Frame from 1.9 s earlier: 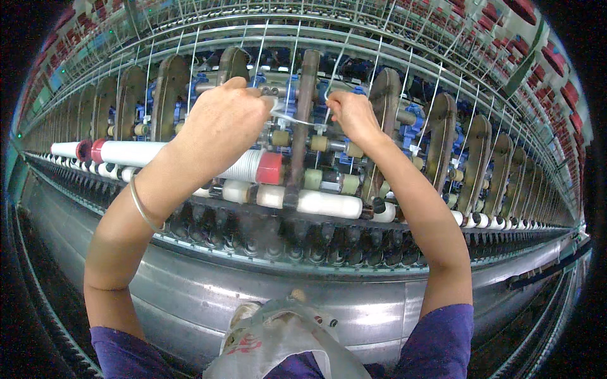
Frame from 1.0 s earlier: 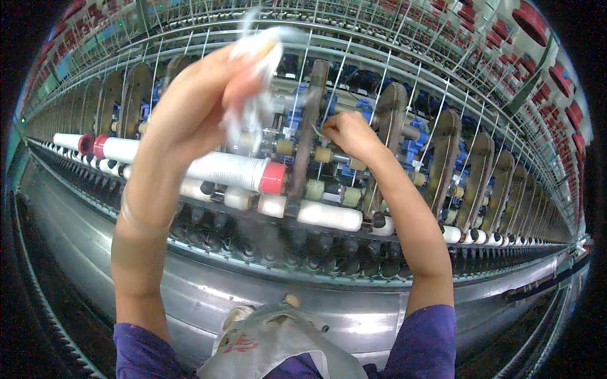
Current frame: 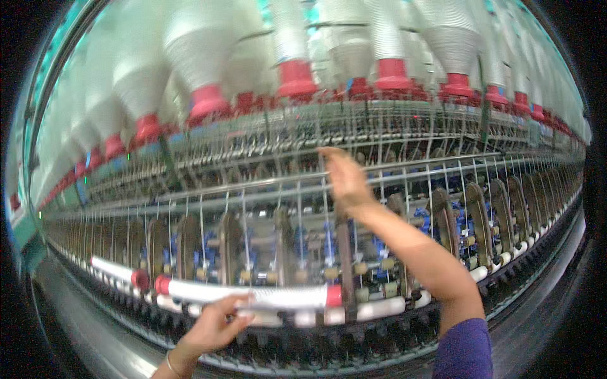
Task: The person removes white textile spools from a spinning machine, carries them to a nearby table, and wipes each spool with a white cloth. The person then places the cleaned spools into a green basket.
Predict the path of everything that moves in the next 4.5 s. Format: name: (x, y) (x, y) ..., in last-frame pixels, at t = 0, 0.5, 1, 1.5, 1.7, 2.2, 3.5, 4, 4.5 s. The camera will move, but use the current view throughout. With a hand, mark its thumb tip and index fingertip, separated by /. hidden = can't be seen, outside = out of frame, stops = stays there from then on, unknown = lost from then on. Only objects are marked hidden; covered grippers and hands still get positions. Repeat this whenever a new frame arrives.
thin white spool with red ends: (249, 297) (249, 297) (249, 297) (249, 297) (249, 297) (249, 297) (241, 300) (140, 262) (124, 257)
thin white spool with red ends: hidden hidden (224, 271) (197, 231) (198, 256) (276, 298) (243, 280) (129, 243) (122, 243)
full white bobbin with red base: hidden hidden hidden hidden hidden hidden hidden (538, 276) (316, 248)
left hand: (246, 323)/(247, 301) (297, 170)/(296, 172) (232, 293)/(235, 266) (185, 252)/(175, 220) (178, 297)/(182, 252) (211, 291)/(214, 261) (257, 290)/(269, 257) (144, 265)/(131, 221) (125, 254)/(119, 235)
right hand: (326, 165)/(322, 152) (286, 69)/(304, 59) (319, 340)/(320, 328) (366, 284)/(357, 272) (375, 267)/(372, 249) (356, 288)/(356, 269) unknown

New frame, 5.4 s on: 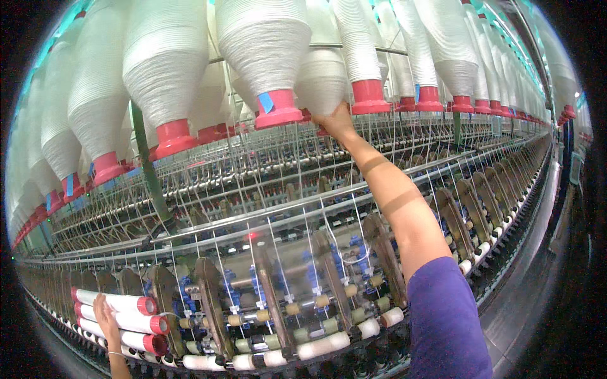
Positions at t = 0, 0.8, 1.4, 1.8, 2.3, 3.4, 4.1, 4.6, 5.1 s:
full white bobbin with red base: (321, 71) (310, 64) (307, 65) hidden hidden hidden hidden hidden hidden
wad of white fibre strand: hidden hidden hidden (306, 177) (323, 222) (339, 259) (314, 287) (338, 275) hidden
left hand: (106, 306)/(103, 297) (320, 98)/(301, 73) (298, 38)/(294, 33) (298, 162)/(301, 165) (322, 209)/(319, 212) (344, 258)/(348, 262) (307, 302)/(309, 298) (341, 282)/(334, 285) outside
right hand: (312, 116)/(317, 104) (287, 113)/(305, 101) (290, 112)/(308, 105) (300, 155)/(294, 154) (298, 169)/(306, 173) (350, 234)/(347, 239) (338, 255)/(341, 255) (337, 265)/(340, 266) (340, 266)/(346, 269)

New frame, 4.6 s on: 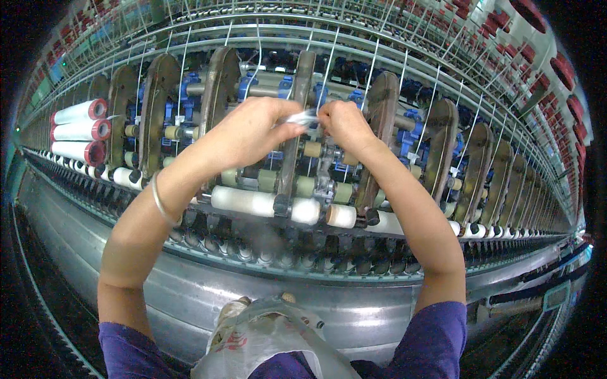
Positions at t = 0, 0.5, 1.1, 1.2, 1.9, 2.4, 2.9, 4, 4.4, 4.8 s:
thin white spool with red ends and blue tape: hidden hidden hidden hidden hidden hidden (163, 111) (222, 174) stops
left hand: (300, 130)/(290, 129) (228, 300)/(228, 301) (245, 314)/(245, 311) (233, 308)/(233, 305) (106, 90)/(101, 61) (145, 28)/(151, 22) (101, 122)/(126, 98) unknown
right hand: (320, 118)/(324, 121) (323, 121)/(329, 129) (326, 123)/(334, 130) (329, 128)/(341, 133) (161, 28)/(171, 11) outside (115, 222)/(129, 194) (54, 170)/(41, 139) unknown

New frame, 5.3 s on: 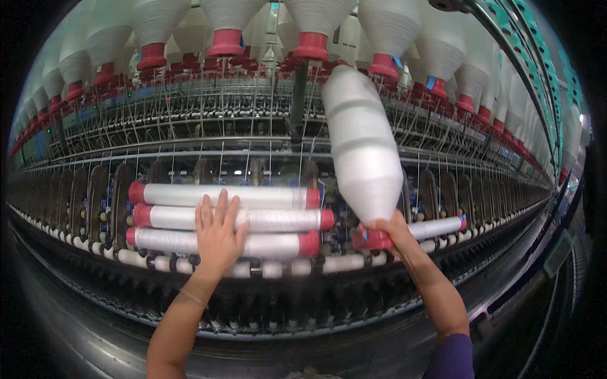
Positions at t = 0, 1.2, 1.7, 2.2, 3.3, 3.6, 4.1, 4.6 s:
full white bobbin with red base: (362, 152) hidden (355, 38) (359, 49) (338, 64) hidden hidden hidden
wad of white fibre strand: hidden hidden hidden hidden (311, 149) (313, 151) (325, 165) (319, 168)
left hand: (244, 225)/(233, 199) (318, 120)/(327, 89) (330, 44)/(328, 33) (327, 56)/(327, 44) (310, 165)/(298, 154) (317, 164)/(303, 160) (328, 159)/(330, 164) (328, 170)/(315, 171)
right hand: (371, 225)/(366, 214) (322, 62)/(330, 61) (326, 59)/(327, 61) (357, 62)/(333, 63) (330, 56)/(330, 63) (325, 110)/(333, 105) (332, 153)/(333, 159) (320, 184)/(322, 184)

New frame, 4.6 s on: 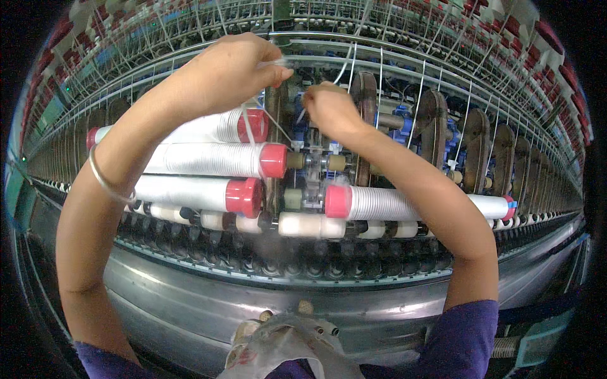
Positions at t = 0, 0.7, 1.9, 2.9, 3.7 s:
thin white spool with red ends: (185, 159) (185, 159) (154, 155) (78, 161) (80, 164)
thin white spool with red ends: (175, 190) (175, 190) (149, 189) (79, 182) (78, 183)
thin white spool with red ends: (190, 128) (190, 128) (148, 129) (74, 147) (76, 148)
wad of white fibre strand: (270, 76) (304, 93) hidden hidden hidden
left hand: (285, 79)/(267, 81) (305, 99)/(303, 98) (161, 273)/(156, 257) (88, 154)/(78, 139) outside
right hand: (305, 99)/(310, 100) (294, 129)/(295, 130) (191, 164)/(151, 127) (89, 157)/(79, 133) outside

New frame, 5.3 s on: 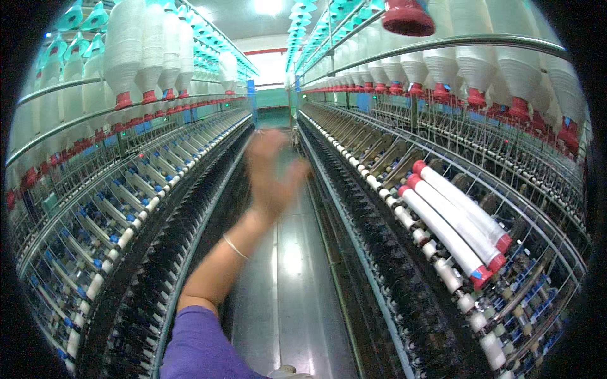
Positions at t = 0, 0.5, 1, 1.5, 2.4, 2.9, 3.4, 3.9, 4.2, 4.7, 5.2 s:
full white bobbin with red base: hidden hidden (245, 148) (511, 315) hidden hidden hidden hidden hidden hidden hidden
wad of white fibre strand: hidden hidden hidden hidden hidden hidden hidden hidden hidden (571, 227) (561, 260)

